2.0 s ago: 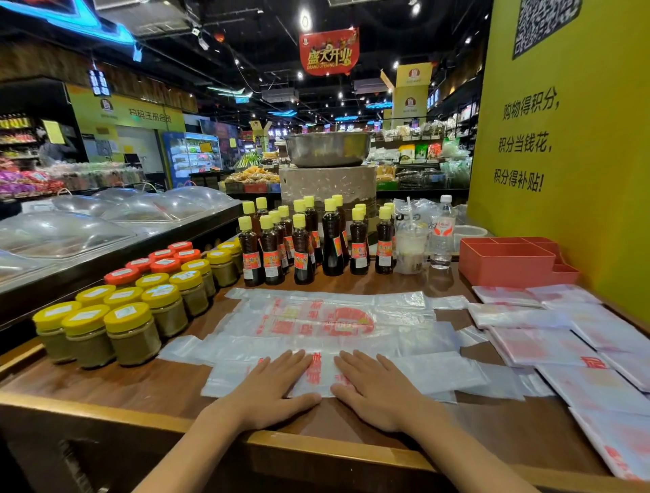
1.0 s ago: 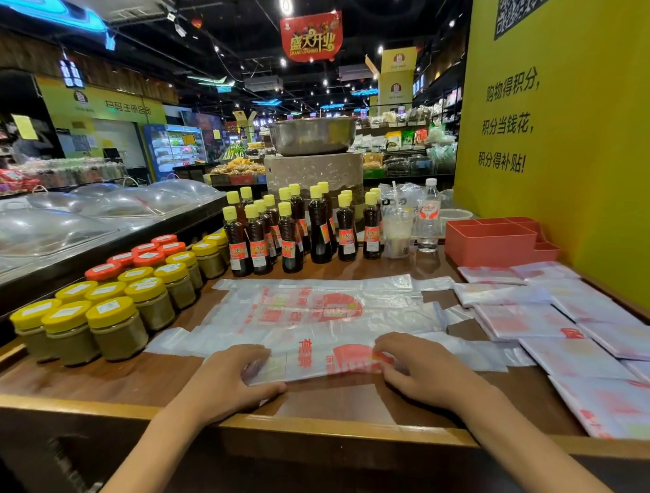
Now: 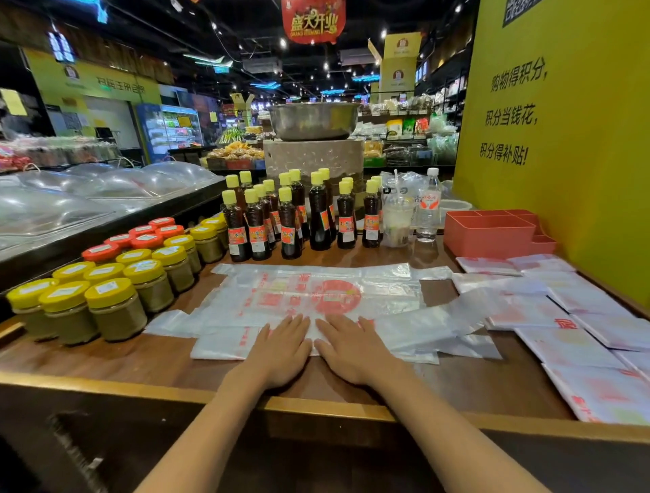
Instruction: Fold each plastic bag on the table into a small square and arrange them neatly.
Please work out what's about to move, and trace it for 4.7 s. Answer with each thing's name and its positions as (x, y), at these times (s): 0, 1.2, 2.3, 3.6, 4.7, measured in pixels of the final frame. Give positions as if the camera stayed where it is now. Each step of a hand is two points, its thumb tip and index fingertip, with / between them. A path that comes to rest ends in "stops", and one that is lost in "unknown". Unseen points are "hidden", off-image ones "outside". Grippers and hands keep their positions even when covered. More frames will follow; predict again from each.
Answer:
white plastic bag with red print: (313, 341) (327, 332) (353, 317) (363, 298) (354, 304)
left hand: (308, 336)/(307, 313) (292, 343)/(287, 309) (328, 330)/(346, 314) (348, 322)/(340, 320) (346, 330)/(355, 323)
right hand: (316, 337)/(317, 316) (381, 326)/(383, 312) (380, 333)/(361, 324) (373, 318)/(372, 312) (370, 326)/(363, 314)

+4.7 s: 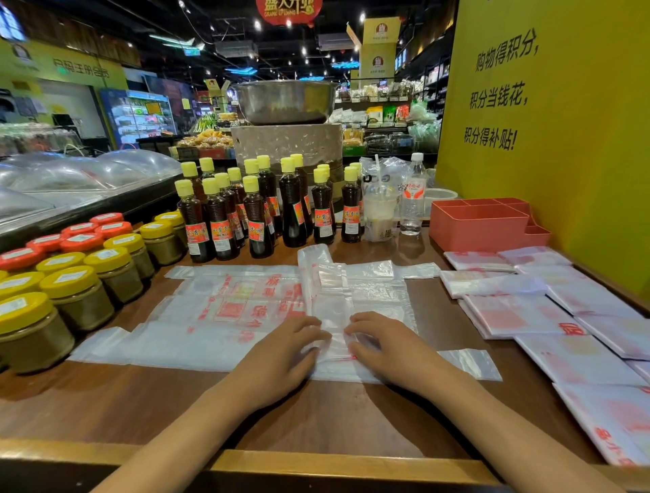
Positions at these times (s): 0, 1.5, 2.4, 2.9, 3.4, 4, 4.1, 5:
white plastic bag with red print: (330, 315) (323, 309) (324, 309) (318, 317) (328, 337) stops
left hand: (321, 349)/(332, 338) (320, 350)/(321, 317) (301, 324)/(308, 337) (303, 329)/(304, 303) (313, 339)/(307, 322) (306, 325)/(303, 318) (307, 323)/(307, 310) (314, 337)/(303, 299)
right hand: (349, 341)/(342, 326) (367, 321)/(343, 303) (339, 321)/(329, 318) (341, 322)/(336, 302) (338, 329)/(337, 306) (339, 331)/(337, 306) (339, 329)/(338, 303) (336, 330)/(337, 299)

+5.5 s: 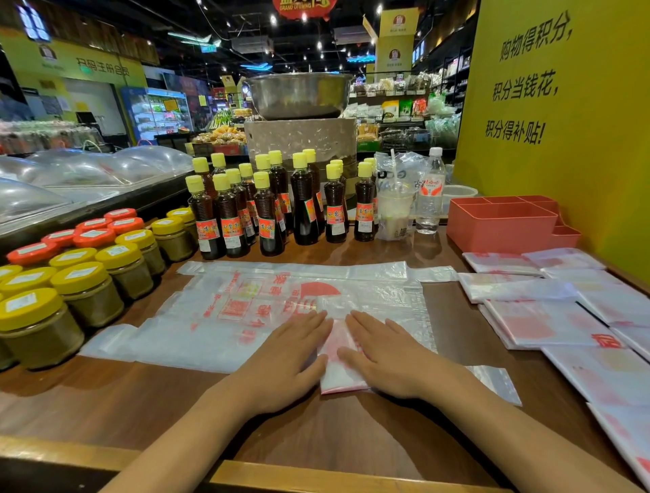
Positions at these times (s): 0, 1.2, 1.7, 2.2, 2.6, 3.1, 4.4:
white plastic bag with red print: (338, 358) (345, 310) (338, 321) (342, 349) (346, 347) (362, 333) (580, 248)
left hand: (331, 355)/(336, 314) (326, 320)/(321, 324) (329, 333)/(319, 305) (341, 355)/(339, 314) (346, 349)/(333, 330) (338, 341)/(336, 332) (519, 331)/(516, 301)
right hand: (340, 348)/(345, 310) (360, 320)/(346, 315) (355, 321)/(357, 293) (347, 335)/(346, 308) (357, 312)/(362, 292) (380, 329)/(387, 318) (622, 257)/(623, 247)

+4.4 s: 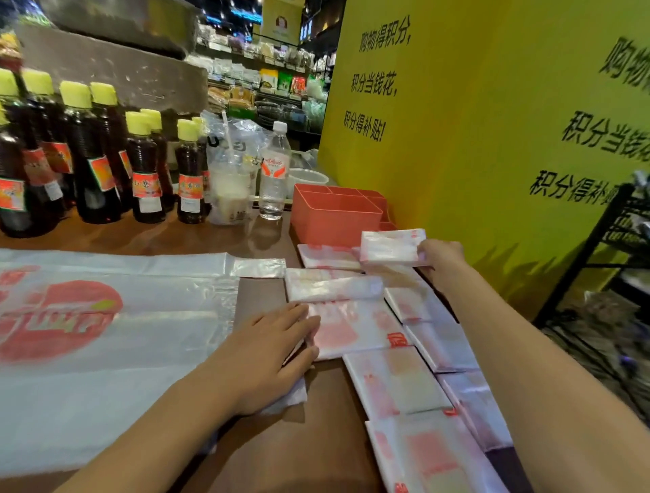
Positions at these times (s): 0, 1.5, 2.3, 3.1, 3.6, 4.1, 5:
white plastic bag with red print: (36, 330) (36, 330) (36, 330) (32, 355) (33, 352) (43, 368) (75, 377)
left hand: (315, 347)/(327, 306) (293, 296)/(287, 275) outside/(5, 356) outside outside outside outside
right hand: (422, 256)/(423, 247) (342, 258)/(340, 235) (20, 409)/(40, 349) (103, 392)/(129, 397) (133, 381)/(136, 379) (172, 342)/(162, 303) (145, 386)/(199, 324)

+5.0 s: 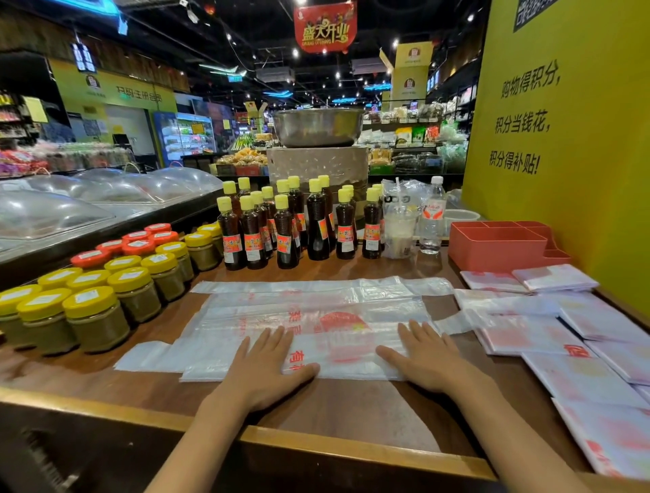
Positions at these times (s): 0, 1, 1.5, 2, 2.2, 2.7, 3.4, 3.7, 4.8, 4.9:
white plastic bag with red print: (325, 348) (322, 340) (320, 336) (320, 345) (319, 344) (322, 355) (325, 355) (323, 356) (313, 347) (308, 347)
left hand: (316, 365)/(293, 323) (285, 331)/(282, 330) (291, 325)/(293, 297) (321, 361)/(321, 318) (317, 358)/(309, 315) (315, 352)/(312, 326) (307, 354)/(291, 323) (316, 372)/(308, 323) (239, 355)/(248, 326) (225, 360)/(236, 333)
right hand: (379, 348)/(398, 320) (387, 326)/(376, 316) (371, 320)/(366, 297) (331, 371)/(323, 329) (341, 357)/(339, 319) (336, 357)/(337, 328) (375, 347)/(386, 313) (354, 367)/(358, 323) (386, 342)/(367, 340) (385, 340)/(372, 342)

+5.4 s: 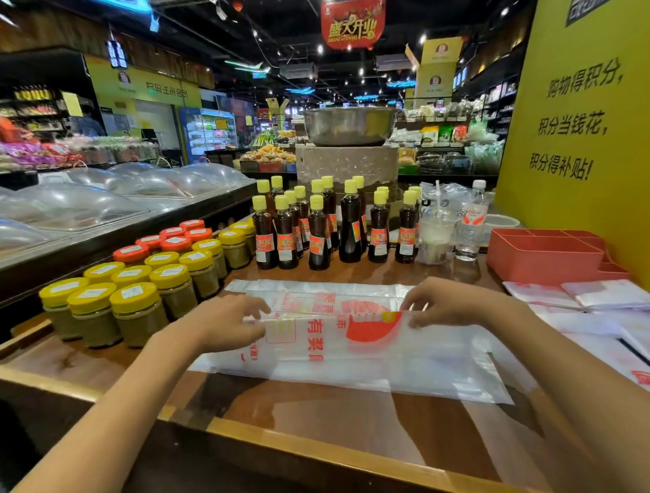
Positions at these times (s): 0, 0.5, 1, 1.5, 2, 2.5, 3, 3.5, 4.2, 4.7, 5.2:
white plastic bag with red print: (335, 327) (327, 342) (345, 340) (351, 336) (361, 327) (378, 334) (380, 339) (375, 328) (381, 320) (384, 322) (392, 337)
left hand: (263, 325)/(272, 309) (325, 342)/(322, 320) (286, 342)/(286, 321) (321, 356)/(314, 328) (328, 314)/(324, 309) (351, 316)/(362, 305) (365, 363)/(379, 342) (364, 351)/(376, 352) (368, 341)/(366, 336) (371, 344)/(377, 334) (381, 368)/(382, 347)
right hand: (409, 323)/(400, 315) (332, 344)/(330, 326) (429, 334)/(432, 315) (408, 339)/(403, 323) (399, 352)/(392, 343) (401, 343)/(387, 335) (398, 354)/(384, 336) (392, 351)/(380, 348) (393, 342)/(396, 331) (388, 351)/(392, 346) (398, 331)/(388, 316)

